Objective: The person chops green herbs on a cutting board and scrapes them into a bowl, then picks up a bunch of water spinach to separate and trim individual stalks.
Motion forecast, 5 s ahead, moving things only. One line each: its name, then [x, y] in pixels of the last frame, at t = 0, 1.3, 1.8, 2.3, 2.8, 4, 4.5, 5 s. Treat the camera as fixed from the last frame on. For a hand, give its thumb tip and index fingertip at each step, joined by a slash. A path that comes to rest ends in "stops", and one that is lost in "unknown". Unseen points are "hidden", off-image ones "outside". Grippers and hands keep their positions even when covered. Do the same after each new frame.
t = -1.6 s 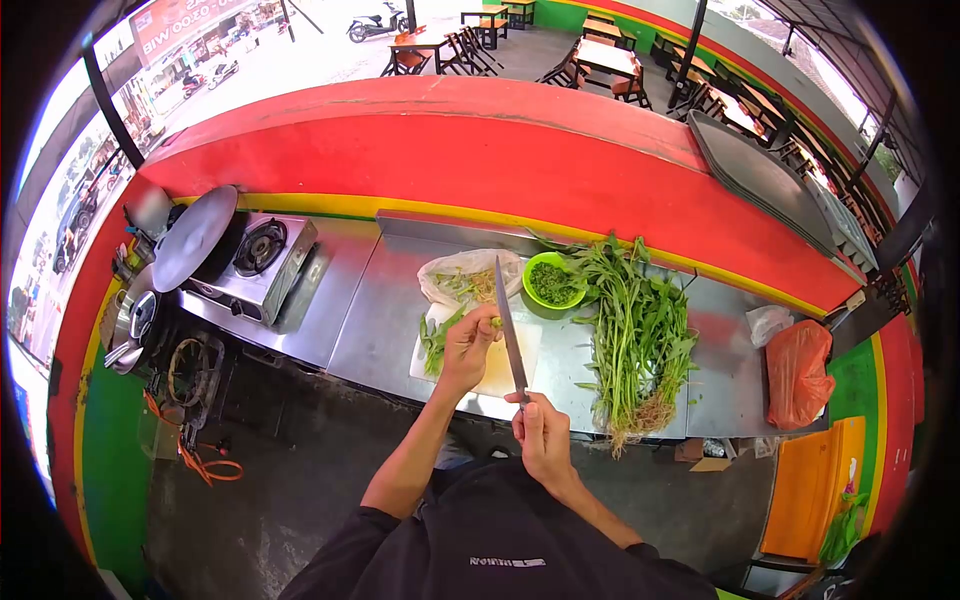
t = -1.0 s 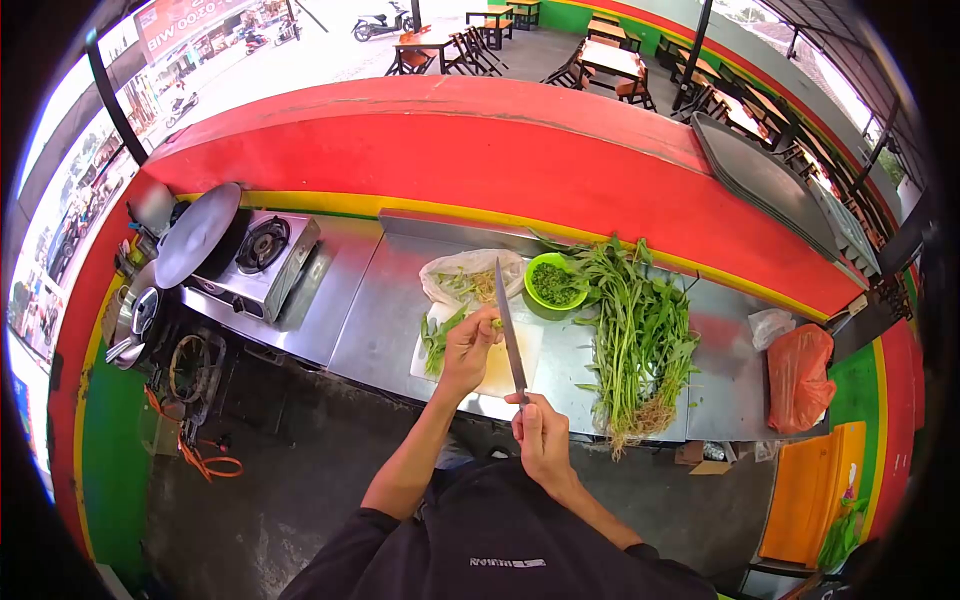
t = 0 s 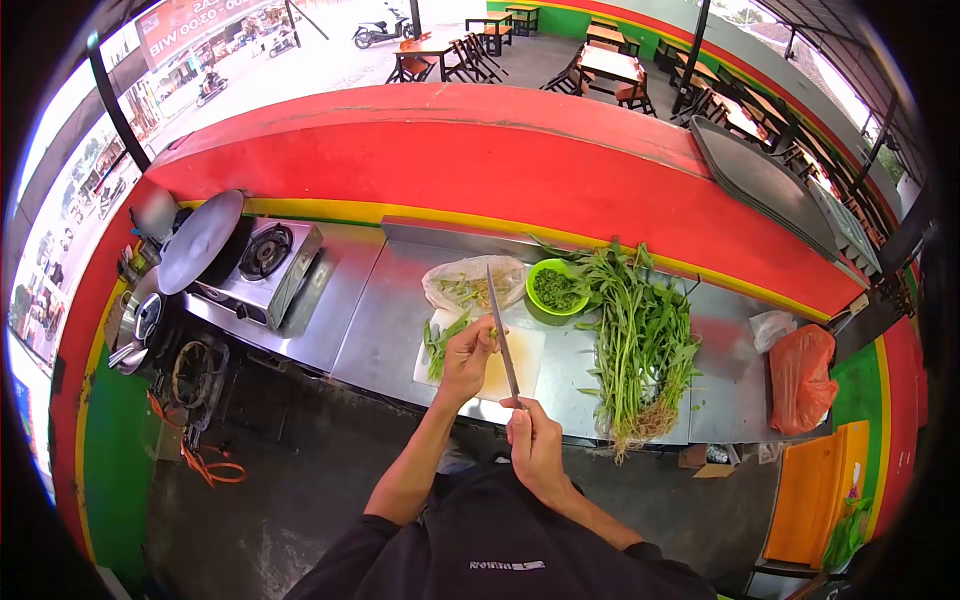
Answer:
single water spinach stalk: [492, 333] [496, 347] [505, 352] [509, 351] [513, 351] [505, 341] [493, 348] [483, 353]
left hand: [488, 330]/[503, 322] [489, 344]/[505, 347] [500, 348]/[515, 349] [499, 343]/[519, 346] [497, 335]/[515, 332] [486, 323]/[505, 321] [484, 334]/[501, 329] [473, 333]/[496, 327]

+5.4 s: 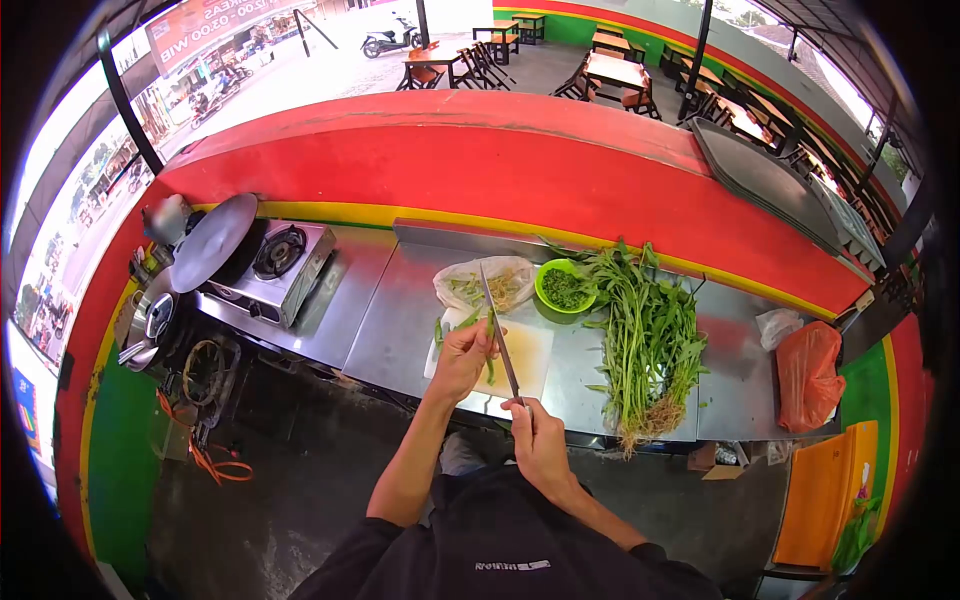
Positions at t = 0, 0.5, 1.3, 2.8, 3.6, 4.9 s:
long kitchen knife: [502, 349] [506, 351] [494, 361] [496, 349] [492, 355] [471, 361]
single water spinach stalk: [489, 342] [493, 345] [482, 339] [490, 351] [487, 351] [463, 343]
left hand: [483, 329]/[505, 329] [488, 333]/[490, 349] [463, 323]/[487, 318] [485, 347]/[496, 350] [476, 344]/[494, 339] [457, 332]/[462, 344]
right hand: [513, 405]/[508, 404] [518, 402]/[508, 404] [505, 415]/[501, 417] [498, 405]/[496, 404] [501, 407]/[494, 409] [473, 413]/[476, 416]

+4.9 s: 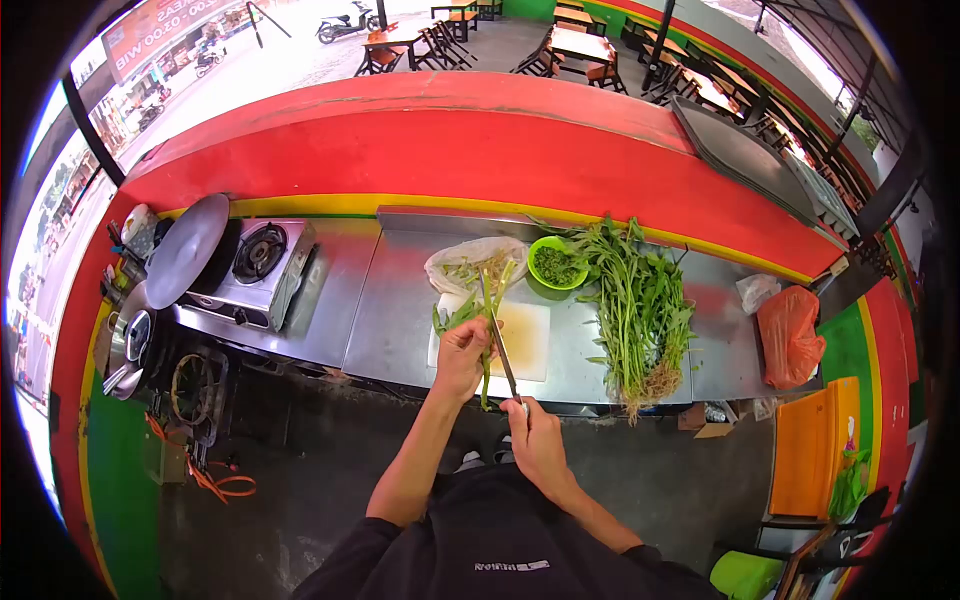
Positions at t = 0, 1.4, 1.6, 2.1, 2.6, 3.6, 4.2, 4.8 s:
long kitchen knife: [501, 349] [559, 349] [565, 356] [545, 376] [521, 380] [510, 384] [514, 385] [521, 382]
single water spinach stalk: [489, 333] [547, 326] [553, 337] [536, 350] [513, 355] [507, 354] [508, 354] [522, 359]
left hand: [483, 323]/[488, 334] [541, 325]/[544, 335] [549, 341]/[550, 350] [525, 353]/[539, 356] [499, 352]/[518, 351] [492, 363]/[509, 361] [496, 365]/[511, 362] [510, 381]/[521, 376]
right hand: [511, 401]/[510, 403] [566, 389]/[558, 393] [569, 396]/[556, 402] [550, 419]/[540, 423] [529, 430]/[522, 432] [517, 425]/[511, 427] [516, 432]/[516, 431] [527, 429]/[520, 428]

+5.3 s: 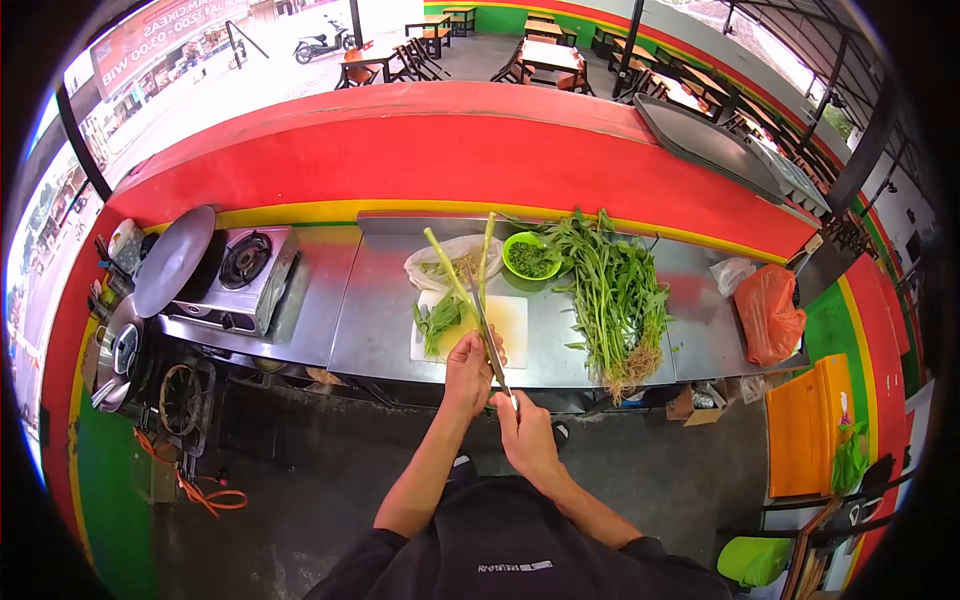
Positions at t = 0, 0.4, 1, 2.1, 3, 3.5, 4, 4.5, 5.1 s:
single water spinach stalk: [482, 319] [484, 315] [488, 315] [487, 310] [468, 303] [473, 309] [477, 313] [474, 313] [475, 326]
left hand: [473, 331]/[489, 324] [476, 332]/[487, 328] [479, 333]/[492, 328] [482, 332]/[492, 324] [463, 322]/[475, 316] [466, 329]/[478, 325] [470, 331]/[482, 326] [468, 326]/[479, 324] [471, 341]/[479, 343]

